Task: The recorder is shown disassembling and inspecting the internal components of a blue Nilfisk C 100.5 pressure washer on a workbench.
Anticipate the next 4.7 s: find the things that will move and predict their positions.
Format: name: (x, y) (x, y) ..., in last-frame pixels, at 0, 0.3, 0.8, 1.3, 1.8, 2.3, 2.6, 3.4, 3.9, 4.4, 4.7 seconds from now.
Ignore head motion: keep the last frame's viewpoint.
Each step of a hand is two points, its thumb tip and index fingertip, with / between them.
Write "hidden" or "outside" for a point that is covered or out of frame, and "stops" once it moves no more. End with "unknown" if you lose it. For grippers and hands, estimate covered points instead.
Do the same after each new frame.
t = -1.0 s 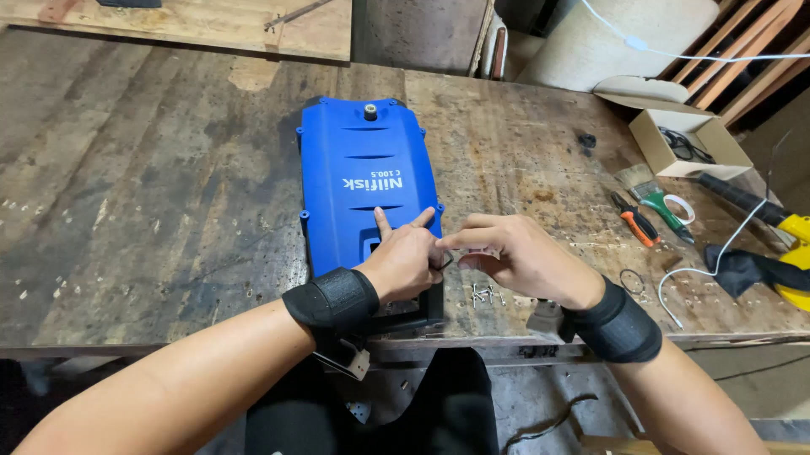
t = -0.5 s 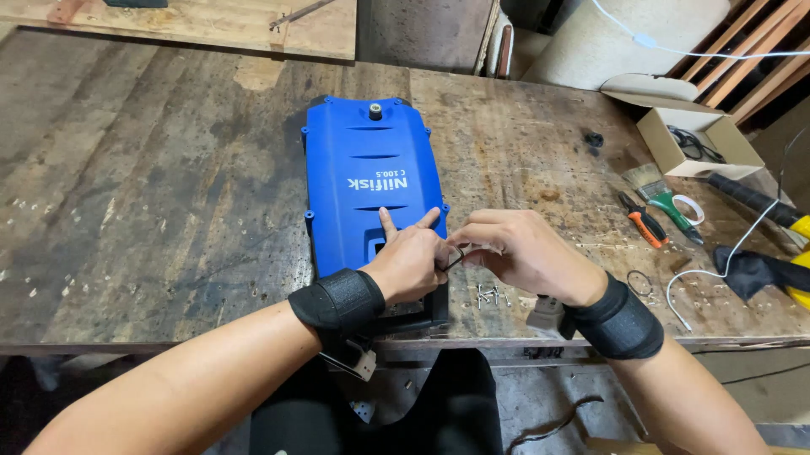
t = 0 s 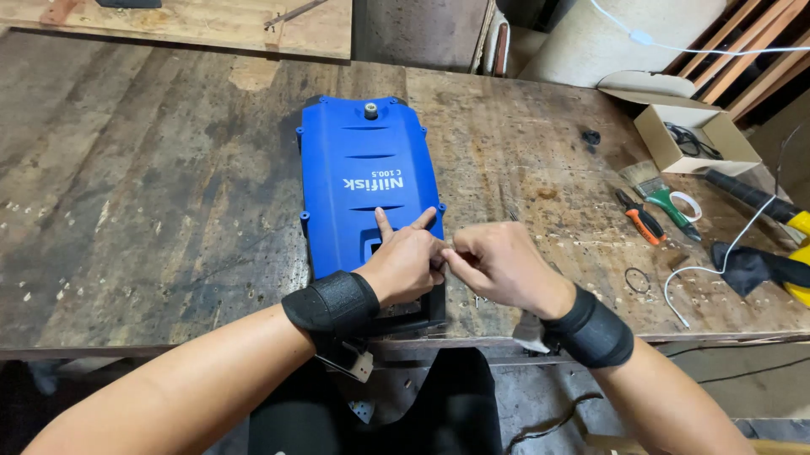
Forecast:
left hand: (436, 274)/(448, 268) (436, 275)/(449, 266) (438, 276)/(443, 272) (431, 275)/(427, 279) (432, 276)/(440, 274) (440, 278)/(446, 266) (446, 277)/(451, 264) (433, 276)/(428, 276) (432, 275)/(433, 272) (437, 271)/(445, 264) (432, 276)/(446, 264)
right hand: (446, 257)/(466, 259) (450, 269)/(458, 256) (448, 269)/(457, 257) (443, 240)/(449, 244) (454, 259)/(466, 248) (441, 279)/(466, 270) (448, 278)/(448, 259) (440, 237)/(450, 247) (460, 259)/(452, 245) (446, 260)/(464, 264) (466, 280)/(439, 259)

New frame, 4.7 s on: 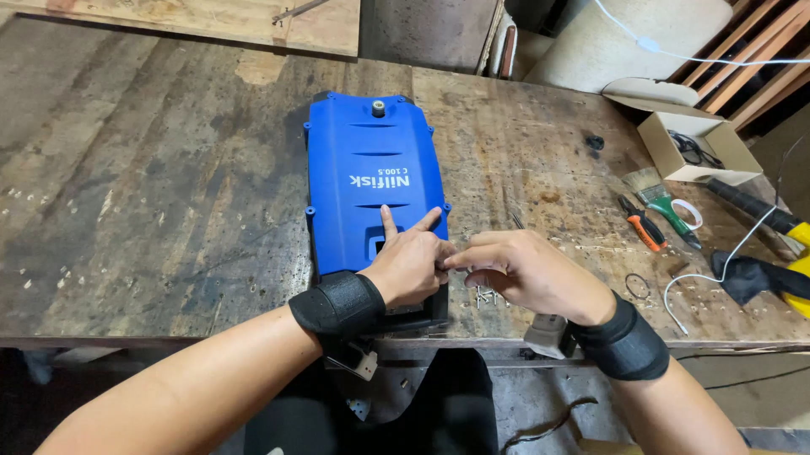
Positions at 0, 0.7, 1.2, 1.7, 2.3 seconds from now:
left hand: (439, 277)/(453, 266) (441, 275)/(442, 275) (436, 279)/(435, 280) (438, 279)/(445, 274) (443, 279)/(449, 270)
right hand: (475, 284)/(448, 262) (447, 253)/(469, 257) (470, 269)/(448, 250) (467, 265)/(469, 254) (456, 282)/(455, 261)

